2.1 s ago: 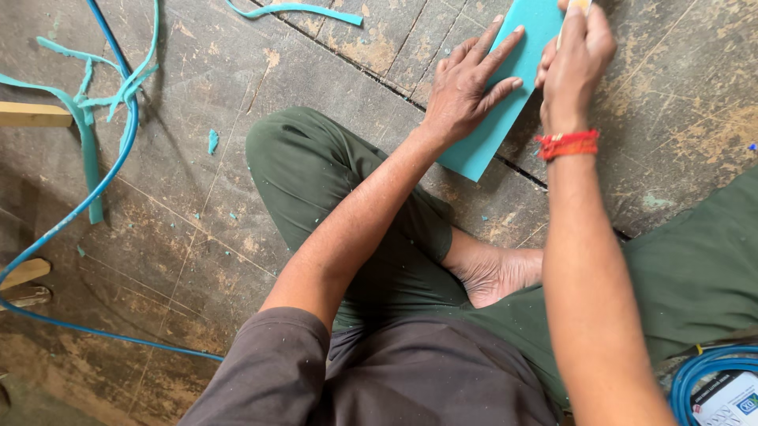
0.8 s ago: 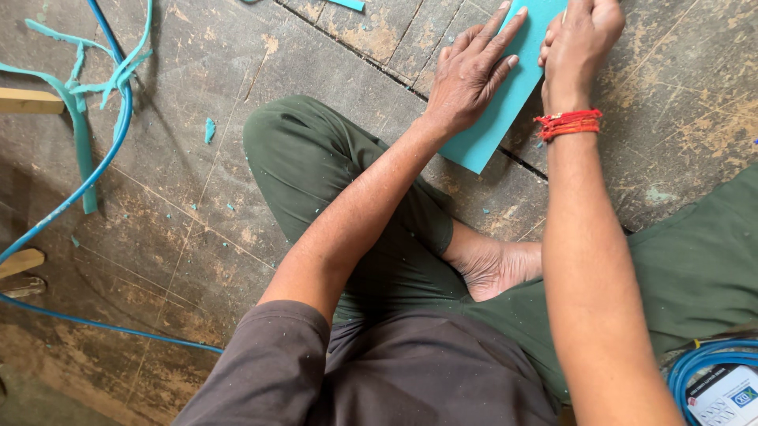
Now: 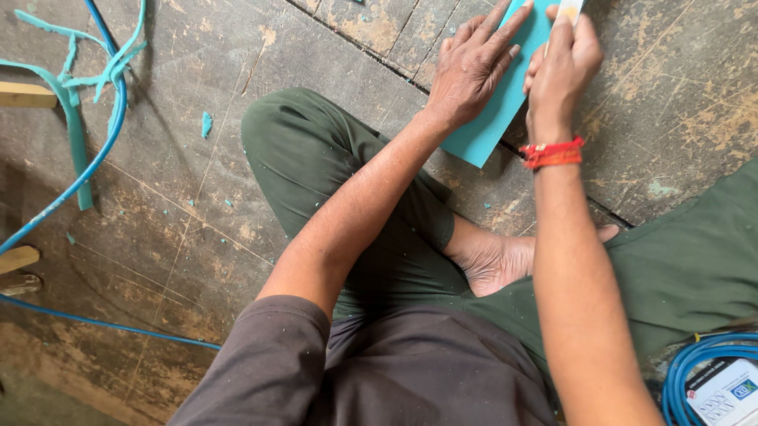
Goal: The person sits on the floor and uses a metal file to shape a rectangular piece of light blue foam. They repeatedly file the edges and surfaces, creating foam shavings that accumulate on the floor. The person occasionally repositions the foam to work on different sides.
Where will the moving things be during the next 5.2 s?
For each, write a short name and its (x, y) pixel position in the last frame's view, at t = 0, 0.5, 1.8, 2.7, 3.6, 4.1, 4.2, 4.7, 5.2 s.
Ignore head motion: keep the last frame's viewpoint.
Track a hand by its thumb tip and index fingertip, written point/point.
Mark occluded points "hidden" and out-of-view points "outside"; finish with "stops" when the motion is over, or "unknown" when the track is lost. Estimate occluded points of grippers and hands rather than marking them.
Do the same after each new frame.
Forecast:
long light blue foam block: (507, 85) (504, 91) (503, 94) (500, 87) (524, 47) (522, 54) (522, 54) (519, 54) (515, 61)
metal file with yellow handle: (571, 8) (565, 19) (549, 43) (542, 58) (568, 18) (563, 26) (568, 17) (565, 20) (560, 28)
left hand: (514, 53)/(523, 5) (509, 48)/(503, 1) (509, 50)/(505, 16) (467, 169)/(482, 71) (504, 118)/(514, 27) (504, 117)/(514, 27) (505, 115)/(513, 27) (503, 117)/(513, 27) (497, 111)/(513, 29)
right hand: (564, 20)/(545, 19) (560, 26)/(542, 20) (540, 68)/(522, 66) (532, 84)/(519, 77) (558, 42)/(543, 35) (554, 52)/(539, 46) (562, 33)/(543, 31) (557, 33)/(541, 30) (554, 37)/(537, 34)

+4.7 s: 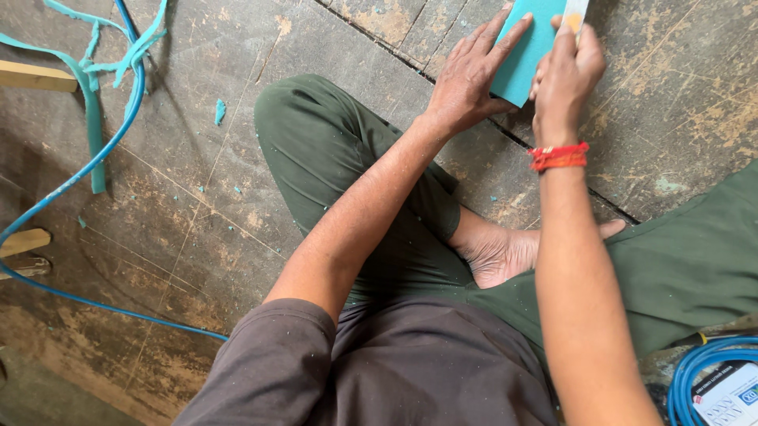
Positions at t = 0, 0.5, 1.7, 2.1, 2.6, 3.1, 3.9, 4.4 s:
metal file with yellow handle: (576, 11) (570, 18) (553, 44) (561, 23) (561, 19) (555, 26) (544, 43) (543, 47)
left hand: (513, 109)/(524, 16) (506, 103)/(525, 18) (500, 94)/(516, 17) (502, 74)/outside (507, 73)/outside (504, 74)/(496, 0) (506, 73)/(498, 13) (507, 70)/(497, 23)
right hand: (568, 24)/(551, 21) (565, 27)/(548, 24) (539, 74)/(526, 67) (554, 35)/(535, 40) (553, 38)/(532, 41) (546, 43)/(525, 46) (536, 66)/(516, 69) (536, 65)/(516, 70)

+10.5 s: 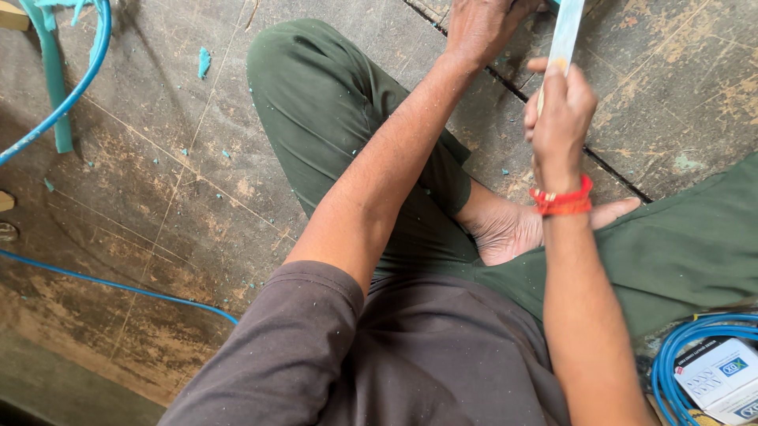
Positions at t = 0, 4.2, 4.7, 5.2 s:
metal file with yellow handle: (566, 31) (513, 157) (587, 162) (600, 135)
right hand: (555, 66)/(532, 71) (532, 232)/(509, 229) (570, 225)/(546, 212) (577, 199)/(552, 189)

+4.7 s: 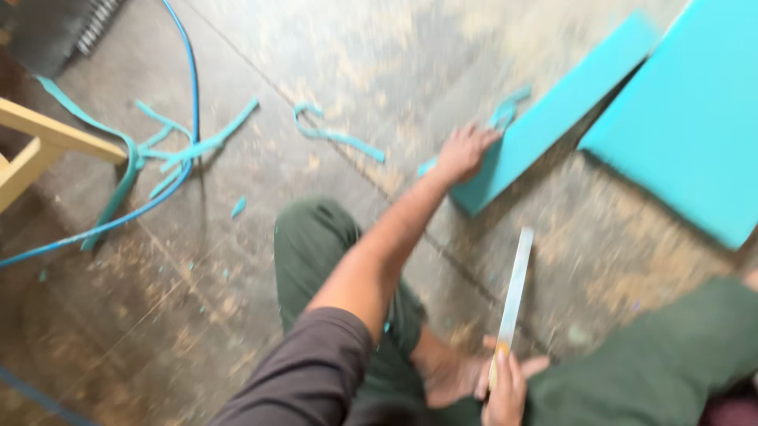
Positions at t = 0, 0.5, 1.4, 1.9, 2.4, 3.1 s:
long light blue foam block: (554, 115) (554, 115) (445, 167) (456, 171) (464, 174) (498, 202)
metal file with yellow handle: (513, 298) (521, 280) (563, 282) (563, 280) (560, 283) (568, 225)
curved blue foam offcut: (329, 135) (334, 88) (312, 139) stops
long thin blue foam offcut: (507, 110) (347, 69) hidden hidden (414, 225) (414, 225)
short blue foam offcut: (426, 167) (384, 139) (369, 177) stops
left hand: (475, 146)/(493, 130) (356, 85)/(343, 61) (494, 276)/(485, 213) unknown
right hand: (504, 349)/(487, 338) (509, 329)/(491, 319) (536, 330)/(520, 316) (535, 328)/(518, 314) (534, 328)/(519, 313) (537, 276)/(521, 264)

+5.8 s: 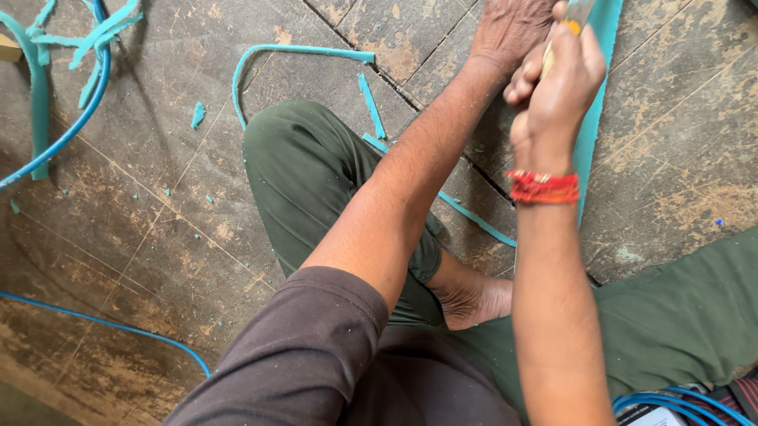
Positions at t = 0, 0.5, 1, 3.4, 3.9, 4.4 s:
long light blue foam block: hidden hidden (594, 98) hidden hidden (567, 141)
metal file with yellow handle: (578, 14) (579, 5) (573, 15) (552, 21) (550, 20) (677, 111)
right hand: (567, 25)/(555, 14) (569, 21)/(556, 11) (565, 32)/(547, 15) (543, 37)/(523, 22) (542, 34)/(521, 20) (599, 193)/(589, 180)

